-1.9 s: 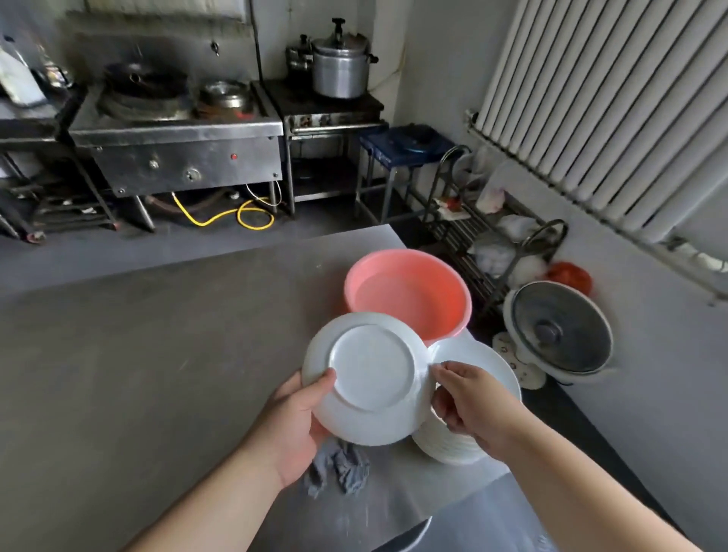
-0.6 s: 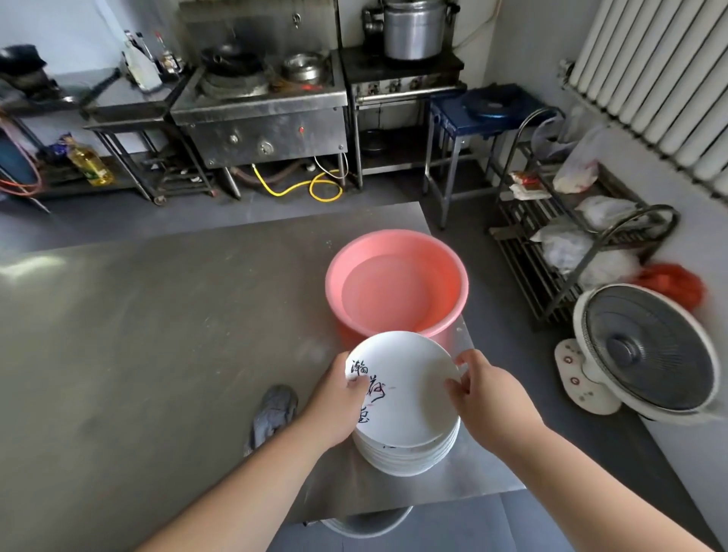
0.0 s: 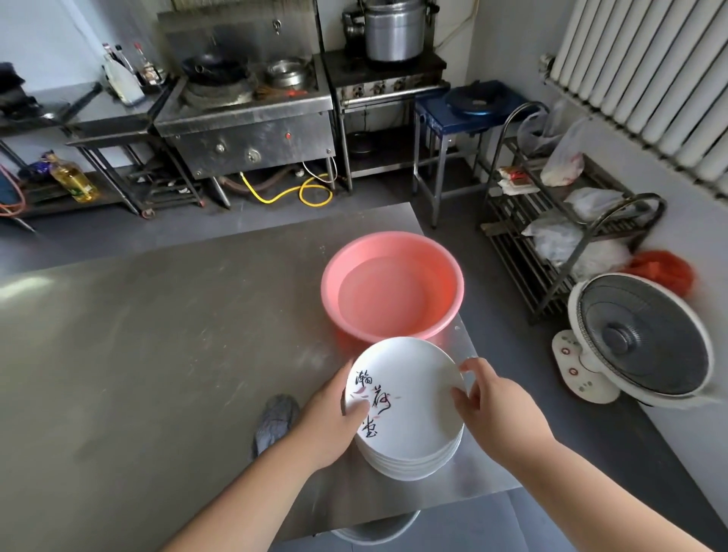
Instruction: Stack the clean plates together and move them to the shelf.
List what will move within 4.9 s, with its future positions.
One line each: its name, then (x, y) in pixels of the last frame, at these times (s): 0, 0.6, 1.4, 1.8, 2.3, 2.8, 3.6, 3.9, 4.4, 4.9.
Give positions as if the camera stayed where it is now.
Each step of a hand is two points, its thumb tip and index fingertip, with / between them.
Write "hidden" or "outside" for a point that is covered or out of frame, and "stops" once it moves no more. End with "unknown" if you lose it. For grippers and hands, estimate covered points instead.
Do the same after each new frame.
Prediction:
white plate with calligraphy: (405, 396) (405, 394) (407, 394) (411, 394) (412, 390) (408, 375) (396, 387) (371, 396) (234, 468) outside
stack of white calligraphy plates: (406, 415) (405, 408) (408, 407) (412, 407) (412, 402) (408, 386) (397, 397) (373, 405) (245, 474) outside
left hand: (361, 403)/(371, 361) (359, 412)/(358, 398) (365, 411)/(374, 408) (367, 409)/(373, 409) (369, 413)/(375, 405) (361, 399)/(362, 383) (343, 420)/(343, 394) (322, 437)/(300, 378) (179, 541)/(151, 479) outside
right hand: (456, 386)/(463, 370) (467, 394)/(460, 421) (473, 392)/(457, 416) (478, 390)/(457, 413) (481, 388)/(458, 409) (470, 378)/(452, 401) (467, 390)/(457, 361) (447, 390)/(431, 356) (303, 437)/(292, 407) outside

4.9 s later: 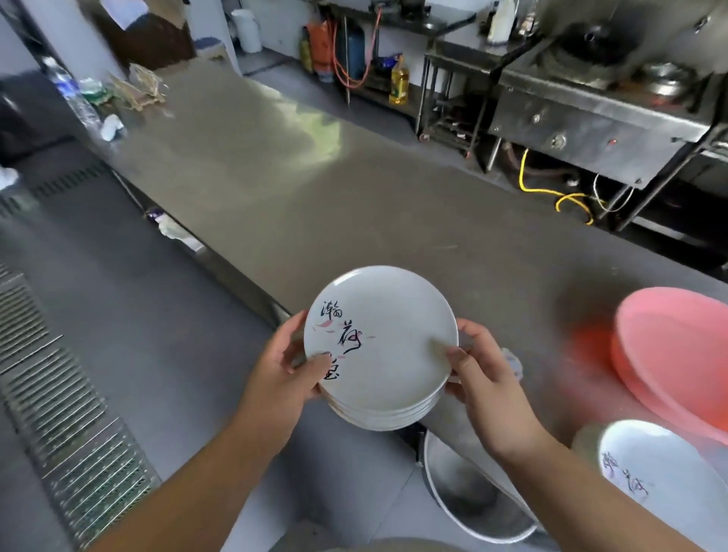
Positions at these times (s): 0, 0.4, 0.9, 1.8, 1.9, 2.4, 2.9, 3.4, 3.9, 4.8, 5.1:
white plate with calligraphy: (381, 337) (207, 333) (85, 331) outside outside outside (21, 147) (52, 154) (73, 192) (172, 261) (211, 272)
stack of white calligraphy plates: (381, 348) (199, 341) (71, 335) outside outside outside (7, 138) (39, 144) (61, 182) (165, 257) (205, 272)
left hand: (329, 360)/(317, 313) (155, 370)/(143, 326) (48, 381)/(7, 346) outside outside outside outside (27, 162)/(44, 142) (53, 189)/(76, 176) (157, 259)/(173, 247) (198, 269)/(210, 260)
right hand: (446, 349)/(438, 329) (270, 332)/(264, 314) (142, 309)/(130, 294) (21, 222)/(8, 210) (2, 214)/outside (14, 175)/(12, 164) (57, 153)/(60, 140) (68, 156)/(79, 148) (74, 203)/(94, 200) (174, 273)/(185, 268) (214, 282)/(224, 282)

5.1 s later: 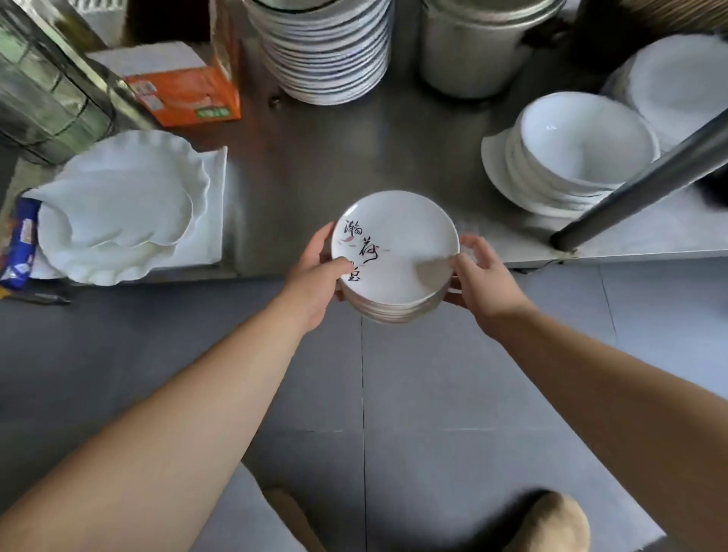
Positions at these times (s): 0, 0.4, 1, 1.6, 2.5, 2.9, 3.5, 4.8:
white plate with calligraphy: (395, 247) (386, 206) (373, 187) hidden hidden hidden hidden hidden
stack of white calligraphy plates: (395, 257) (386, 211) (373, 197) (384, 212) stops
left hand: (352, 269)/(349, 224) (349, 222)/(351, 186) (347, 207)/(336, 177) (327, 234)/(326, 197) unknown
right hand: (450, 260)/(445, 243) (428, 204)/(425, 196) (409, 186)/(409, 183) (567, 184)/(557, 189) unknown

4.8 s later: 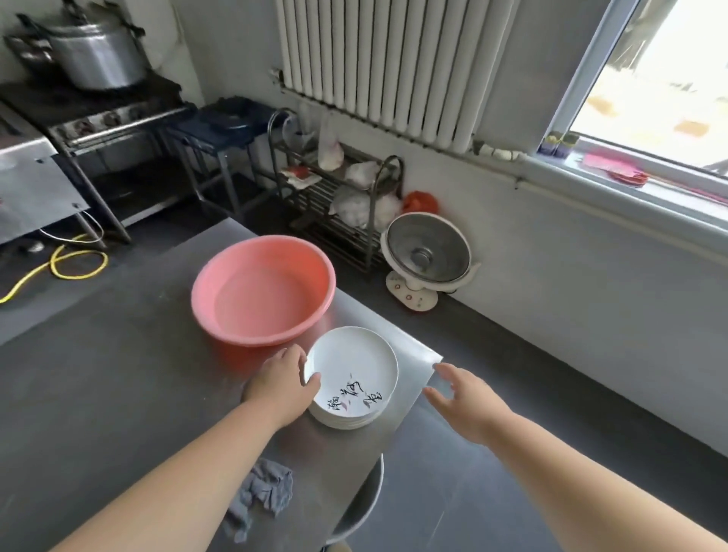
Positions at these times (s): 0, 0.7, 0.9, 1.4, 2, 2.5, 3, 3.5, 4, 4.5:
stack of white calligraphy plates: (350, 377) (352, 373) (353, 373) (366, 409) outside outside hidden hidden hidden outside
left hand: (317, 374)/(302, 371) (318, 376)/(314, 361) (317, 383)/(312, 363) (324, 420)/(314, 391) outside outside unknown
right hand: (425, 385)/(434, 362) (389, 371)/(384, 356) (389, 372)/(376, 360) (411, 412)/(395, 392) outside outside unknown

